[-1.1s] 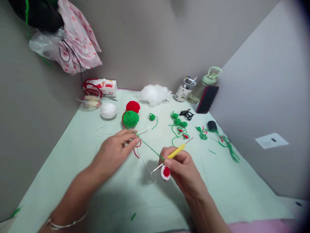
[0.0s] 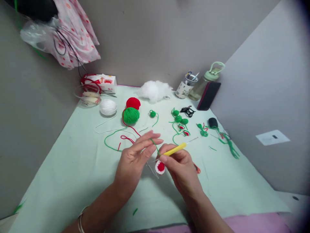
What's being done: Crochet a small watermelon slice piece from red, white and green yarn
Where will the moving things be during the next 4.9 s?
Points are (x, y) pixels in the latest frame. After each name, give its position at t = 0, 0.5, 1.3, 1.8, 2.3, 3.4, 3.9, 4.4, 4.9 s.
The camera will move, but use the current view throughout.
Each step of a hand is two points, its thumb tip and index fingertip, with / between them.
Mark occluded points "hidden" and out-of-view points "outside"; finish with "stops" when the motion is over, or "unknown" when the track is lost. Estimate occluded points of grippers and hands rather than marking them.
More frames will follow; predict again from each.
yellow-handled crochet hook: (175, 150) (189, 159) (189, 155) (187, 144) (196, 155) (189, 145) (198, 157) (198, 158) (197, 163)
red and white crocheted watermelon piece: (160, 167) (161, 161) (157, 159) (155, 158) (154, 157) (159, 161) stops
left hand: (155, 145)/(161, 145) (162, 152)/(160, 140) (158, 153)/(159, 139) (156, 153)/(158, 143) (157, 152)/(160, 141) (161, 159)/(160, 146) stops
right hand: (159, 156)/(160, 157) (164, 154)/(164, 154) (170, 153)/(165, 152) (178, 142)/(173, 147) (177, 152)/(171, 149) (181, 146)/(174, 152) (181, 155)/(170, 157) (180, 156)/(169, 158) (177, 159)/(165, 160)

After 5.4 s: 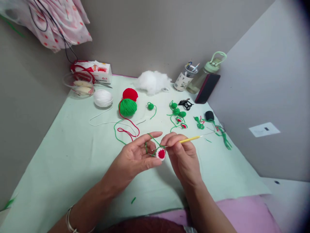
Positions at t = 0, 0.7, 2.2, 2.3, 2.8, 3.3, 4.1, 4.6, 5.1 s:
yellow-handled crochet hook: (188, 140) (193, 138) (196, 159) (197, 159) (196, 166) (196, 150) (183, 170) (171, 186) (182, 186)
red and white crocheted watermelon piece: (161, 154) (160, 157) (155, 149) (154, 149) (151, 149) (155, 155) (155, 152) (158, 153) (159, 155)
left hand: (163, 159)/(161, 134) (156, 150)/(162, 142) (148, 144)/(151, 135) (148, 143)/(149, 135) (151, 144)/(151, 135) (152, 145)/(156, 135) (151, 145)/(152, 134) (154, 148)/(156, 137) (159, 152)/(161, 137)
right hand: (176, 142)/(167, 147) (180, 142)/(172, 148) (172, 153)/(163, 153) (173, 153)/(164, 152) (173, 156)/(163, 153) (176, 151)/(165, 153) (162, 152)/(154, 150) (161, 164)/(158, 155) (164, 162)/(156, 159)

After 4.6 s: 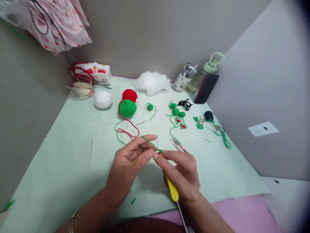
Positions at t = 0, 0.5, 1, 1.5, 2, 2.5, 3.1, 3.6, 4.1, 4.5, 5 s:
yellow-handled crochet hook: (171, 186) (181, 186) (194, 142) (171, 178) (187, 140) (186, 140) (194, 171) (193, 154) (189, 142) (191, 181) (189, 166)
red and white crocheted watermelon piece: (158, 153) (159, 155) (152, 152) (151, 151) (151, 152) (154, 152) (153, 151) (155, 153) (162, 159) (152, 154) (158, 156)
left hand: (154, 148)/(156, 137) (159, 153)/(160, 138) (152, 147)/(153, 135) (155, 146)/(154, 133) (155, 147)/(156, 136) (154, 147)/(154, 134) (152, 147)/(152, 137) (155, 148)/(155, 135) (156, 150)/(157, 141) (149, 147)/(150, 137) (158, 151)/(159, 137)
right hand: (160, 164)/(158, 156) (164, 162)/(156, 159) (179, 144)/(172, 145) (157, 154)/(151, 149) (174, 141)/(167, 143) (173, 141)/(165, 143) (170, 159)/(159, 155) (172, 150)/(164, 151) (178, 145)/(171, 149) (165, 160)/(154, 159) unknown

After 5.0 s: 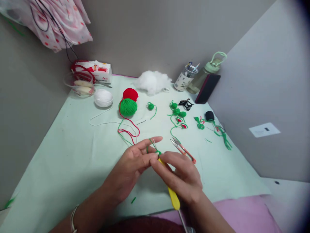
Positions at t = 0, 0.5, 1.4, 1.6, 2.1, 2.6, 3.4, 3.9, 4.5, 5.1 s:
yellow-handled crochet hook: (191, 166) (189, 153) (187, 145) (187, 140) (197, 154) (192, 174) (187, 140) (192, 165) (184, 186) (180, 196)
red and white crocheted watermelon piece: (159, 156) (155, 154) (156, 152) (155, 152) (151, 153) (152, 151) (165, 161) (156, 157) (153, 153) (157, 153)
left hand: (160, 151)/(160, 136) (156, 150)/(154, 134) (156, 147)/(158, 136) (154, 147)/(155, 136) (152, 146)/(154, 138) (153, 146)/(153, 136) (156, 152)/(162, 140) (150, 150)/(156, 141) (151, 148)/(150, 135) (155, 150)/(156, 139)

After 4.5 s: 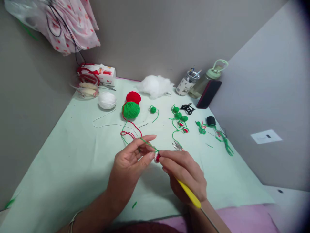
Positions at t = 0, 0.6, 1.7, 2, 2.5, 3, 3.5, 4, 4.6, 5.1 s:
yellow-handled crochet hook: (188, 192) (185, 202) (197, 151) (190, 157) (192, 160) (186, 154) (189, 142) (199, 149) (191, 169) (189, 146)
red and white crocheted watermelon piece: (157, 157) (160, 157) (153, 156) (159, 156) (156, 158) (161, 158) (160, 159) (159, 158) (158, 156) (166, 159)
left hand: (155, 151)/(154, 138) (158, 154)/(160, 143) (155, 150)/(157, 138) (160, 153)/(159, 136) (158, 151)/(161, 137) (164, 158)/(163, 140) (163, 156)/(161, 141) (161, 155)/(160, 141) (162, 156)/(160, 140) (163, 157)/(163, 141)
right hand: (167, 166)/(157, 161) (168, 169)/(159, 164) (182, 150)/(174, 151) (168, 152)/(162, 151) (171, 153)/(165, 151) (169, 151)/(165, 149) (181, 144)/(173, 148) (183, 150)/(175, 152) (168, 161)/(161, 158) (179, 148)/(173, 151)

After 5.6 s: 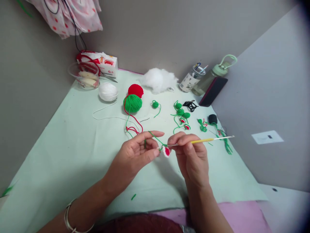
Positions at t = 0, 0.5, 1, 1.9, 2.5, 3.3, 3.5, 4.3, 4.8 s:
yellow-handled crochet hook: (200, 141) (201, 145) (199, 165) (198, 147) (197, 180) (188, 186) (186, 192) outside outside
red and white crocheted watermelon piece: (166, 151) (163, 150) (158, 148) (167, 154) (161, 152) (159, 152) (160, 150) (169, 186) (172, 217)
left hand: (162, 149)/(163, 136) (159, 144)/(162, 133) (155, 140)/(157, 133) (160, 146)/(162, 137) (156, 144)/(156, 134) (159, 144)/(158, 130) (162, 148)/(159, 132) (171, 184)/(165, 155) (178, 216)/(173, 176)
right hand: (187, 142)/(180, 145) (185, 144)/(177, 146) (175, 155)/(168, 152) (181, 149)/(176, 150) (169, 158)/(165, 153) (167, 161)/(161, 154) (167, 162)/(160, 155) (173, 194)/(163, 199) (216, 229)/(203, 232)

